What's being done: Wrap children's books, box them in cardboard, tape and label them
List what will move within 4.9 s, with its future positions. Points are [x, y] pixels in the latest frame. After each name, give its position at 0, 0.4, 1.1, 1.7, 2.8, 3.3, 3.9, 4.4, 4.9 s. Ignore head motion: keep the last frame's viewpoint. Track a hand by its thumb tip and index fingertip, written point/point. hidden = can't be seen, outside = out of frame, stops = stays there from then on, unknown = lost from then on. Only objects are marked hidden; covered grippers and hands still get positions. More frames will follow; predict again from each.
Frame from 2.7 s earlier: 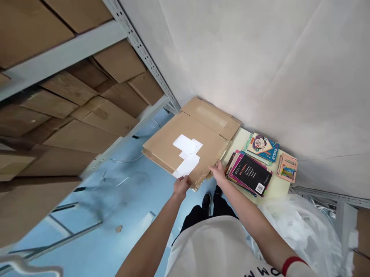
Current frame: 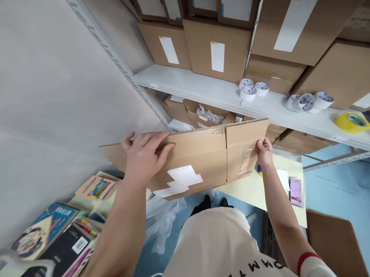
brown cardboard box with white labels: [194, 160] [214, 152] [228, 158] [228, 161] [234, 161] [239, 159] [234, 156] [232, 155] [229, 154]
left hand: [173, 144]/[170, 136] [200, 139]/[200, 137] [212, 147]/[213, 147] [208, 154]/[213, 156] [229, 184]/[235, 191] [194, 151]/[187, 143] [188, 153]/[182, 160] [188, 149]/[184, 156] [202, 149]/[200, 153]
right hand: [257, 141]/[258, 142] [279, 156]/[279, 158] [274, 152]/[271, 144] [264, 154]/[264, 155] [260, 144]/[258, 139] [258, 140]/[256, 139] [277, 154]/[285, 135] [280, 160]/[273, 152] [264, 173]/[258, 153]

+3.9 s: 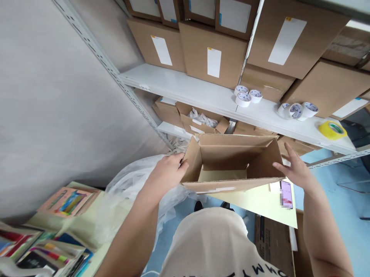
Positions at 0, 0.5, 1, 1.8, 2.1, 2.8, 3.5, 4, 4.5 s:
brown cardboard box with white labels: [232, 163] [231, 162] [227, 161] [222, 167] [223, 167] [225, 171] [218, 170] [218, 164] [219, 164]
left hand: [185, 161]/[179, 169] [185, 157]/[181, 165] [200, 156]/[197, 160] [188, 166]/[191, 159] [194, 171]/[193, 167] [195, 175]/[181, 170] [220, 182]/[217, 156] [225, 173]/[215, 152] [227, 177]/[219, 156]
right hand: [273, 160]/[279, 142] [276, 166]/[268, 158] [262, 180]/[255, 159] [253, 174]/[247, 178] [255, 173]/[250, 178] [254, 152]/[248, 146] [246, 155]/[242, 150] [256, 169]/[258, 165] unknown

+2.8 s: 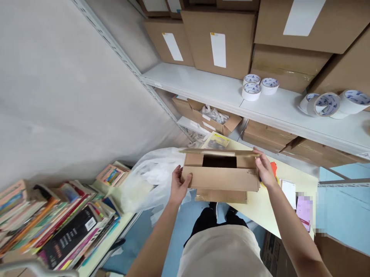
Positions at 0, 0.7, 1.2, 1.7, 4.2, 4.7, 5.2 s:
brown cardboard box with white labels: [220, 174] [214, 172] [216, 165] [217, 165] [216, 183] [213, 182] [220, 180]
orange and blue tape dispenser: [273, 169] [273, 169] [274, 174] hidden [227, 173] [229, 171] [250, 172]
left hand: [190, 173]/[181, 166] [214, 185]/[214, 157] [222, 176]/[214, 152] [224, 180]/[218, 156] [185, 165]/[186, 157] [201, 184]/[192, 157] [205, 193]/[201, 159]
right hand: [256, 159]/[253, 149] [249, 160]/[246, 153] [265, 176]/[268, 171] unknown

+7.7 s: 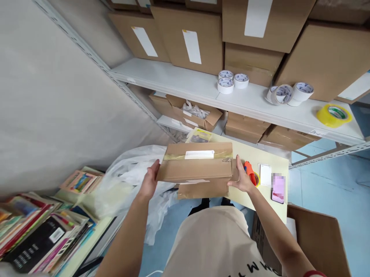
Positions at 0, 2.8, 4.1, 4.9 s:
brown cardboard box with white labels: [198, 166] [217, 167] [218, 167] [213, 170]
right hand: [225, 184]/[236, 157] [251, 180]/[261, 165] [247, 155]/[249, 150] [178, 189]/[179, 170]

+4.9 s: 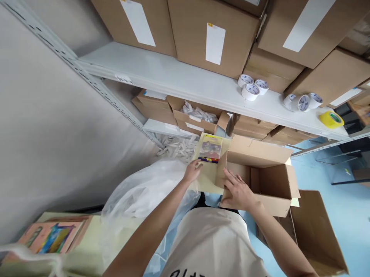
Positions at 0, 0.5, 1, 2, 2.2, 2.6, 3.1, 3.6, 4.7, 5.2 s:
brown cardboard box with white labels: [257, 175] [255, 170] [259, 167] [255, 167] [254, 166] [256, 166] [258, 166] [254, 160] [244, 157] [241, 154]
orange and blue tape dispenser: hidden hidden hidden [288, 181] [288, 181] [288, 181] [288, 181] [288, 181] [288, 181] [269, 169]
plastic-wrapped yellow children's book: [210, 148] [211, 148] [194, 137] [263, 168] [261, 169] [256, 163] [256, 163] [256, 163] hidden hidden
left hand: [204, 163]/[204, 160] [209, 156]/[205, 153] [186, 147]/[181, 143] [249, 164]/[247, 159] [249, 171]/[245, 161] [238, 153]/[226, 143] [229, 181]/[224, 167] [223, 162]/[217, 160] [242, 172]/[238, 148] [243, 169]/[236, 148]
right hand: [224, 201]/[219, 182] [224, 199]/[222, 180] [222, 192]/[219, 173] [266, 184]/[283, 169] [265, 183]/[282, 167] [279, 179]/[287, 168] [288, 179]/[278, 172] [282, 177]/[277, 174] [271, 152]/[265, 145] [261, 174]/[264, 168]

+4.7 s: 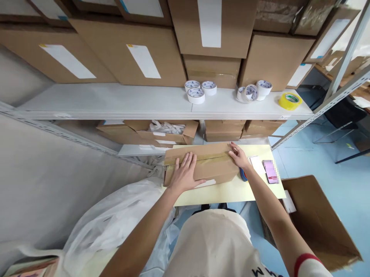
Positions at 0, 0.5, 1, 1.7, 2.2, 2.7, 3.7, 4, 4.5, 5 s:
brown cardboard box with white labels: [201, 164] [202, 161] [210, 166] [221, 169] [221, 169] [222, 168] [223, 168] [223, 167] [211, 165] [198, 166]
orange and blue tape dispenser: [243, 174] [246, 168] [255, 146] [244, 157] [254, 156] [251, 157] [252, 159] [261, 158] [256, 157] [245, 156]
left hand: [205, 180]/[197, 155] [207, 176]/[197, 156] [214, 183]/[208, 161] [229, 149]/[228, 152] [196, 153]/[194, 158] [187, 166]/[188, 162] [208, 188]/[199, 156] [206, 187]/[197, 155] [192, 186]/[184, 156] [234, 184]/[226, 154]
right hand: [230, 151]/[229, 145] [239, 175]/[244, 167] [265, 140]/[259, 144] [246, 147]/[246, 152] [253, 149]/[257, 155] [251, 152]/[255, 155] [253, 156]/[263, 161] [261, 156]/[272, 158] [255, 156]/[263, 158] [244, 155]/[252, 157]

